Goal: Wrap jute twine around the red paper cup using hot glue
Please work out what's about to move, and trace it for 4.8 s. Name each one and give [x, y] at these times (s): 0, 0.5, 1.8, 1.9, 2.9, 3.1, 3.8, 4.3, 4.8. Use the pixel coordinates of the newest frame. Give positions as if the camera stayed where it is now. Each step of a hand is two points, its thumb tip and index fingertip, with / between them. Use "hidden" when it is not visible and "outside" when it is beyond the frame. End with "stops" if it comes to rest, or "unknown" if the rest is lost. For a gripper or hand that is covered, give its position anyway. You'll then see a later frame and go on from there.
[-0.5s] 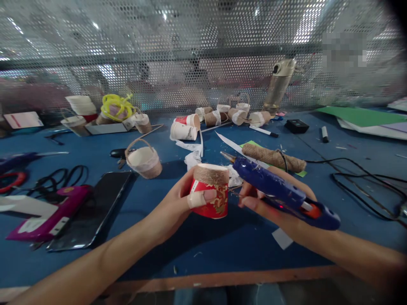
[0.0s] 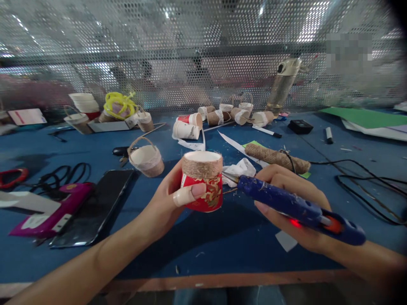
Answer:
red paper cup wrapped with twine: [202, 181] [204, 181] [203, 180] [203, 179] [215, 189] [213, 191] [216, 194] [220, 196] [221, 196]
blue hot glue gun: [293, 208] [292, 220] [294, 215] [293, 210] [295, 188] [293, 185] [282, 176] [279, 174] [276, 176]
left hand: [209, 186]/[210, 161] [215, 188]/[207, 161] [208, 183]/[206, 153] [204, 181]/[198, 148] [220, 193]/[212, 163] [222, 195]/[212, 166] [223, 196]/[214, 170] [231, 198]/[217, 171] [228, 199]/[219, 171]
right hand: [257, 205]/[276, 212] [261, 206]/[284, 217] [263, 207]/[284, 215] [262, 205]/[281, 213] [250, 192]/[260, 185] [249, 194]/[263, 189] [243, 189]/[258, 193] [242, 189]/[255, 189] [241, 186]/[254, 187]

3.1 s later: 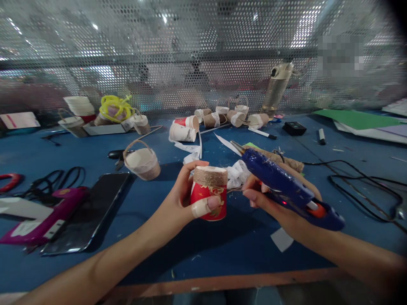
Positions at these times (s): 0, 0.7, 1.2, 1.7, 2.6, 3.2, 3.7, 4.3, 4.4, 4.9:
red paper cup wrapped with twine: [209, 193] [212, 196] [215, 198] [216, 199] [215, 196] [204, 187] [197, 183] [197, 185] [198, 186] [197, 188]
blue hot glue gun: [286, 186] [276, 177] [273, 176] [270, 177] [265, 181] [277, 190] [289, 188] [290, 204] stops
left hand: [218, 197]/[208, 168] [219, 199]/[210, 172] [226, 200]/[213, 173] [223, 201]/[215, 173] [226, 202]/[215, 161] [215, 187]/[208, 162] [205, 185]/[201, 152] [202, 187]/[204, 156] [201, 189]/[203, 154] [198, 188]/[202, 150]
right hand: [244, 195]/[257, 191] [238, 190]/[253, 195] [237, 191]/[250, 190] [236, 188]/[249, 188] [235, 190]/[246, 185] [242, 197]/[251, 192] [248, 198]/[260, 195] [255, 201]/[269, 211] [255, 201]/[265, 211] [255, 201]/[263, 209]

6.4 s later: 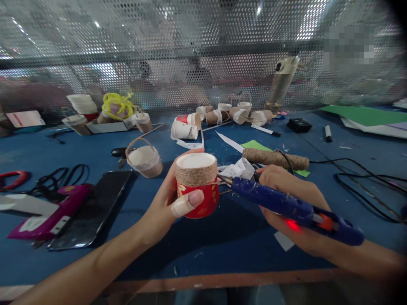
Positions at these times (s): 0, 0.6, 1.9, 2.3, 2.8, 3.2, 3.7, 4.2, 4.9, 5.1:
red paper cup wrapped with twine: [197, 185] [207, 190] [213, 195] [216, 197] [219, 197] [221, 199] [222, 199] [219, 197] [206, 197] [203, 208]
blue hot glue gun: [289, 208] [300, 189] [289, 179] [281, 173] [275, 172] [273, 173] [271, 176] [270, 176] [270, 159] [273, 152]
jute twine spool: [275, 158] [275, 158] [275, 158] [275, 158] [275, 158] [275, 158] [275, 158] [275, 158] [276, 158] [262, 150]
left hand: [202, 189]/[200, 151] [208, 186]/[207, 157] [220, 193]/[213, 170] [220, 196]/[212, 178] [220, 197]/[214, 178] [223, 201]/[215, 180] [223, 197]/[220, 177] [224, 199]/[219, 168] [194, 193]/[213, 162] [181, 207]/[213, 164]
right hand: [262, 204]/[276, 210] [257, 188]/[261, 185] [244, 194]/[261, 190] [244, 186]/[259, 192] [243, 183]/[256, 191] [238, 188]/[256, 188] [242, 185]/[251, 181] [239, 185]/[250, 184] [251, 160]/[252, 157] [254, 155]/[258, 149]

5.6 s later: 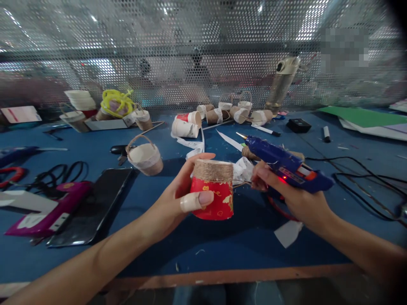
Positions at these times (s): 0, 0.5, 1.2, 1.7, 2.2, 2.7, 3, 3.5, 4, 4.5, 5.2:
red paper cup wrapped with twine: [212, 190] [210, 184] [205, 180] [203, 178] [202, 177] [201, 180] [201, 180] [200, 181] [202, 181] stops
blue hot glue gun: [286, 165] [300, 186] [293, 203] [290, 211] [289, 212] [288, 208] [287, 205] [289, 201] [290, 212] [289, 203] [291, 197]
left hand: [214, 194]/[213, 160] [215, 184]/[212, 157] [207, 184]/[204, 152] [211, 187]/[202, 148] [209, 193]/[201, 146] [208, 190]/[200, 145] [209, 187]/[201, 144] [211, 188]/[201, 141] [212, 189]/[203, 150] [203, 183]/[206, 155] [199, 174]/[206, 153]
right hand: [255, 170]/[260, 181] [260, 188]/[263, 183] [258, 200]/[277, 207] [258, 204]/[280, 212] [259, 201]/[280, 213] [259, 205]/[276, 208] [261, 202]/[268, 208] [263, 199]/[265, 204] [259, 206]/[274, 212] [262, 200]/[266, 206] [261, 196]/[257, 199]

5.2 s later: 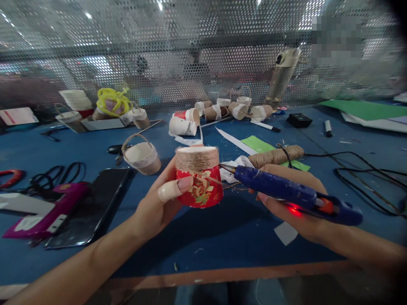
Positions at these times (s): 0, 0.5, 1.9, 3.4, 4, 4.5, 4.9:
red paper cup wrapped with twine: [199, 177] [209, 184] [216, 191] stops
blue hot glue gun: [291, 194] [313, 167] [279, 172] [266, 179] stops
left hand: [194, 173]/[203, 151] [208, 184]/[213, 158] [224, 196]/[211, 167] [231, 202]/[221, 165] [225, 197]/[218, 166] [231, 199]/[220, 162] [222, 192]/[218, 168]
right hand: [260, 193]/[256, 197] [269, 168]/[275, 163] [241, 186]/[254, 188] [236, 190]/[247, 188] [238, 187]/[247, 178] [236, 194]/[245, 186] [239, 188]/[244, 185]

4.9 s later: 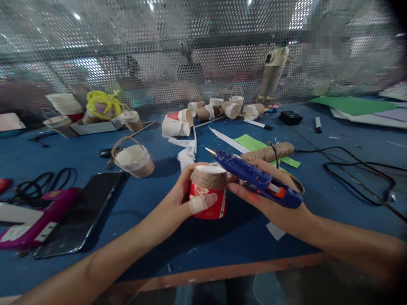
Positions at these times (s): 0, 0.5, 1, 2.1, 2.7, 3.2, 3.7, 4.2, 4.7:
red paper cup wrapped with twine: [209, 192] [211, 194] [207, 193] [201, 198] [197, 213] [190, 216] [189, 221] [196, 203] [197, 199]
blue hot glue gun: [256, 178] [255, 181] [260, 179] [274, 145] [270, 145] [272, 142] [263, 143] [267, 163] [258, 173]
jute twine spool: [268, 153] [268, 153] [268, 153] [251, 153] [246, 149] [245, 145] [243, 144] [254, 147] [254, 147]
left hand: [214, 192]/[210, 168] [220, 201]/[216, 171] [216, 192]/[213, 169] [194, 210]/[209, 167] [177, 231]/[212, 169] [165, 237]/[212, 170] [155, 246]/[213, 175] [180, 212]/[211, 168] [181, 213]/[212, 175]
right hand: [230, 187]/[235, 183] [229, 195]/[240, 188] [231, 191]/[242, 187] [250, 152]/[259, 151] [249, 152]/[258, 155] [247, 151]/[257, 154] [244, 152]/[252, 153] [238, 180]/[232, 156] [234, 192]/[226, 170]

